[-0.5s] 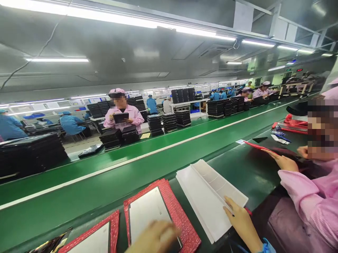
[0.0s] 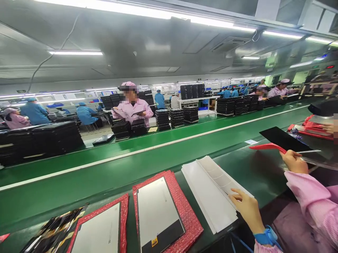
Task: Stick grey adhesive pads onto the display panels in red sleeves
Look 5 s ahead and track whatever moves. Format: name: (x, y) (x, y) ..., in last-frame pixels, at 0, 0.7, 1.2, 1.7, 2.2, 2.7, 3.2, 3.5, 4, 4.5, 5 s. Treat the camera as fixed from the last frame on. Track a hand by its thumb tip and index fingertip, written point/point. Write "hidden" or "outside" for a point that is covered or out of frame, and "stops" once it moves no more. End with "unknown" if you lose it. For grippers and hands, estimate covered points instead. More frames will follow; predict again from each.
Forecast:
grey adhesive pad: hidden hidden (224, 214) (223, 213) (225, 212) (216, 203) (169, 228) (164, 247) (160, 240) (166, 233) (160, 238)
white backing sheet of grey pads: (220, 184) (206, 188) (208, 190) (209, 190) (207, 189) (204, 193) stops
right hand: (231, 194)/(231, 190) (214, 221)/(210, 212) (220, 228)/(218, 218) (218, 223)/(217, 216) (234, 205)/(235, 198) (223, 212)/(224, 204) (175, 236)/(177, 219) (177, 220)/(180, 208) (169, 240)/(173, 221) (176, 225)/(178, 224) (173, 243)/(177, 224)

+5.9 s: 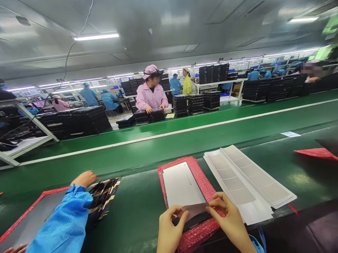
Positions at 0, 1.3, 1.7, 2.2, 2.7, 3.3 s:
left hand: (187, 210)/(187, 215) (191, 218)/(190, 221) (190, 219)/(189, 223) (190, 219)/(189, 221) (186, 220)/(178, 201) (187, 233)/(187, 215)
right hand: (207, 207)/(213, 200) (211, 210)/(209, 197) (211, 210)/(208, 200) (211, 210)/(208, 201) (212, 209)/(208, 198) (204, 225)/(204, 204)

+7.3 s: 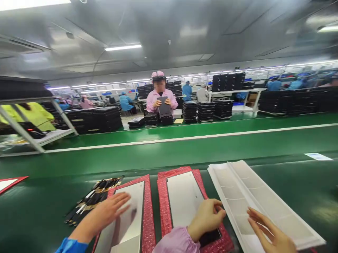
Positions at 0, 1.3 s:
left hand: (212, 214)/(214, 210) (238, 215)/(237, 217)

